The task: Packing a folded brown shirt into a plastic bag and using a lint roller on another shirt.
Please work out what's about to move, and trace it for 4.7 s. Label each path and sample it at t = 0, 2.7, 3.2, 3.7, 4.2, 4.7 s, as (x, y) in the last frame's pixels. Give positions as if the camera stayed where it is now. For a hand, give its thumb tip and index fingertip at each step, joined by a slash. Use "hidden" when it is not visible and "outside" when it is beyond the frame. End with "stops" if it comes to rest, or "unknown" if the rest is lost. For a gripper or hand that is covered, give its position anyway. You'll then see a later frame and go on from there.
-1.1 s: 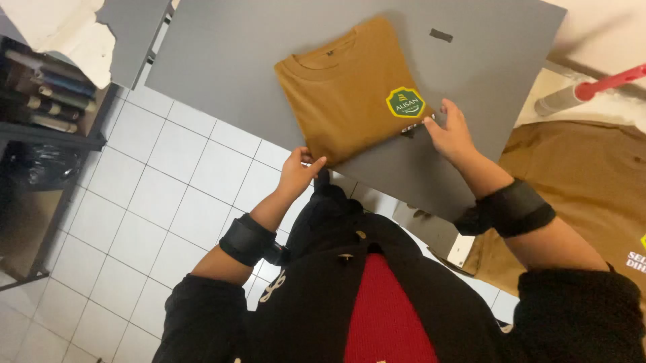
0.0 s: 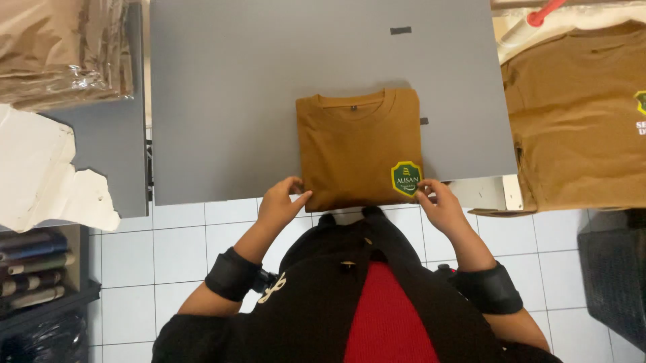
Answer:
folded brown T-shirt: (359, 149) hidden (364, 68) (378, 118) (329, 160) (329, 160)
clear plastic bag: hidden hidden outside outside (120, 125) (241, 173)
left hand: (309, 196)/(300, 187) outside outside outside (139, 91)/(146, 81) (247, 153)/(252, 134)

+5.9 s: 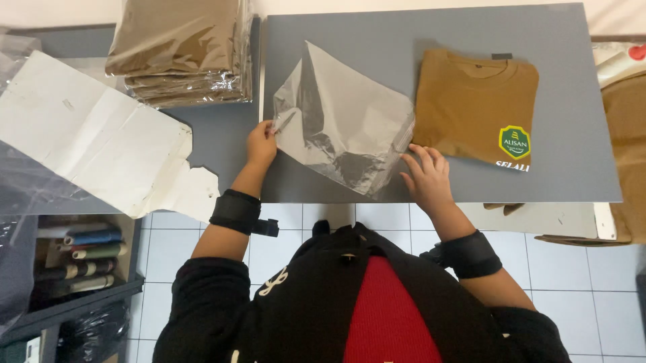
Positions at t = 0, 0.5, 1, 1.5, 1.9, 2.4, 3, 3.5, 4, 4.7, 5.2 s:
folded brown T-shirt: (476, 109) (476, 109) (476, 109) (476, 109) (476, 109) (476, 109) (476, 109) (483, 106) (498, 137) (522, 169) (511, 174)
clear plastic bag: (341, 119) (332, 113) (336, 111) (347, 115) (339, 142) (345, 107) (336, 121) stops
left hand: (271, 130)/(271, 121) (335, 182)/(340, 152) (355, 185)/(347, 162) (348, 159)/(346, 155) (337, 179)/(314, 155) (307, 158)/(297, 133) (310, 163)/(310, 142) (323, 178)/(313, 150) (345, 176)/(339, 154) (414, 221)/(455, 185) (418, 212)/(465, 192)
right hand: (402, 175)/(403, 157) (387, 160)/(386, 155) (385, 166)/(379, 161) (374, 183)/(374, 159) (377, 149)/(366, 150) (420, 132)/(405, 125) (433, 136)/(402, 125) (445, 154)/(455, 129) (497, 213)/(485, 182) (530, 209)/(517, 196) (526, 213)/(526, 199)

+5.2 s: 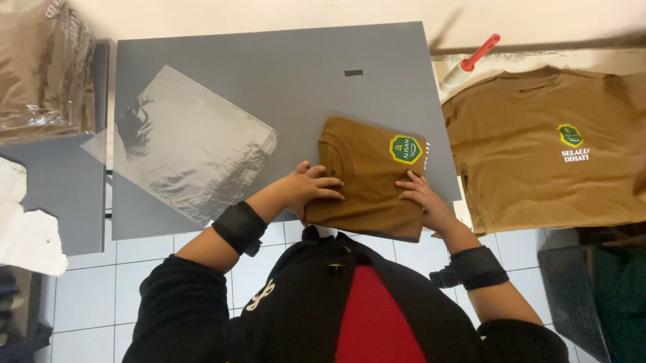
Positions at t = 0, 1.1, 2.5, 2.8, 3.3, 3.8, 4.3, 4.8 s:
folded brown T-shirt: (368, 178) (357, 171) (357, 149) (360, 159) (362, 169) (376, 192) (390, 199) (398, 204)
clear plastic bag: (187, 144) (187, 144) (187, 144) (187, 144) (187, 144) (187, 144) (187, 144) (217, 132)
left hand: (299, 223)/(341, 198) (300, 204)/(333, 192) (316, 129)/(308, 139) (322, 139)/(308, 141) (332, 146)/(314, 146) (353, 176)/(342, 161) (322, 184)/(299, 144) (240, 217)/(241, 192)
right hand: (406, 210)/(401, 197) (409, 194)/(388, 183) (408, 138)/(390, 120) (410, 156)/(390, 139) (411, 172)/(394, 156) (383, 190)/(390, 165) (391, 193)/(377, 182) (404, 200)/(401, 187)

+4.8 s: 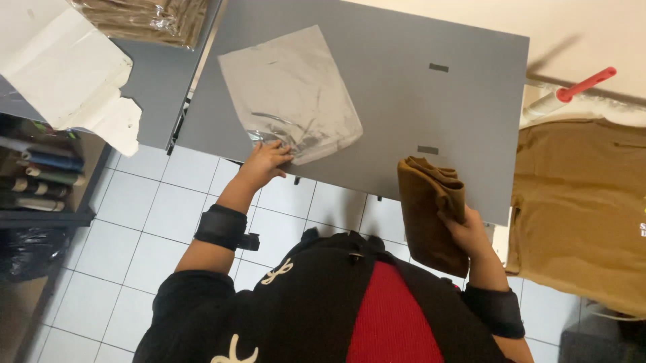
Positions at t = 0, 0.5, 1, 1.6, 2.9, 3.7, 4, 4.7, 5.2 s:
folded brown T-shirt: (434, 214) (383, 222) (393, 177) (384, 169) (425, 198) (405, 185) (396, 160) (400, 199) (439, 202)
clear plastic bag: (291, 96) (320, 106) (350, 100) (357, 89) (376, 85) (301, 85) (316, 75) (374, 87) (349, 79)
left hand: (284, 178)/(292, 157) (292, 173)/(298, 163) (340, 173)/(354, 173) (385, 178)/(400, 154) (366, 137)/(361, 133) (345, 121)/(350, 111) (353, 125)/(365, 112) (405, 138)/(431, 126) (366, 121)/(380, 114)
right hand: (441, 213)/(442, 200) (392, 224)/(391, 204) (404, 176)/(406, 171) (400, 151)/(392, 149) (434, 204)/(435, 188) (413, 183)/(414, 166) (406, 168)/(409, 149) (405, 185)/(405, 173) (446, 209)/(453, 189)

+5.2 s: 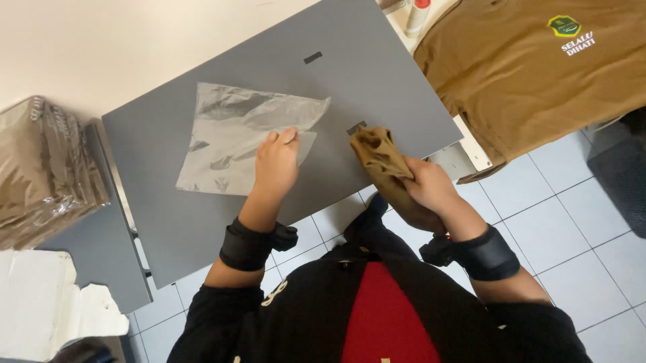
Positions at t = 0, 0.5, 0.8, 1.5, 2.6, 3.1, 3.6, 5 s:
folded brown T-shirt: (394, 178) (358, 185) (348, 166) (351, 141) (345, 158) (347, 158) (342, 150) (322, 171)
clear plastic bag: (247, 134) (280, 126) (285, 110) (271, 105) (260, 117) (262, 113) (256, 109) (280, 118)
left hand: (288, 155)/(295, 140) (304, 159)/(312, 126) (315, 154)/(325, 127) (302, 151)/(309, 119) (303, 170)/(307, 141) (309, 175)/(315, 149) (312, 176)/(315, 151) (286, 174)/(261, 160)
right hand: (403, 180)/(397, 160) (364, 180)/(349, 162) (340, 149)/(340, 142) (337, 135)/(328, 118) (337, 169)/(331, 162) (319, 142)/(320, 103) (297, 172)/(279, 156) (355, 181)/(357, 151)

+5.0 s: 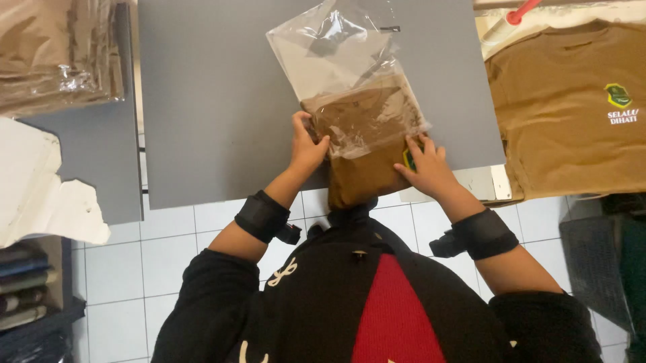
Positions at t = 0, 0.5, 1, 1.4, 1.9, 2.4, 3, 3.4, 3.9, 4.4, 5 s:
folded brown T-shirt: (367, 145) (372, 151) (373, 151) (373, 146) (365, 149) (361, 140) (369, 139) (369, 136) (377, 149) (371, 148) (378, 134)
clear plastic bag: (345, 76) (373, 78) (383, 72) (382, 65) (377, 68) (365, 69) (376, 70) (370, 74) (372, 94) (368, 98) (371, 74)
left hand: (329, 137)/(307, 114) (324, 115)/(318, 110) (336, 121)/(316, 97) (374, 156)/(379, 131) (379, 142)/(374, 141) (384, 147)/(385, 140) (376, 149)/(379, 145) (377, 150)/(381, 144) (331, 136)/(314, 112) (330, 143)/(319, 128) (317, 104)/(331, 113)
right hand: (398, 167)/(409, 137) (443, 143)/(446, 138) (416, 113)/(432, 105) (412, 186)/(406, 182) (379, 142)/(399, 115) (370, 107)/(409, 82) (383, 130)/(417, 103) (375, 100)/(419, 85) (434, 158)/(434, 152) (419, 151)/(428, 146) (454, 106)/(429, 113)

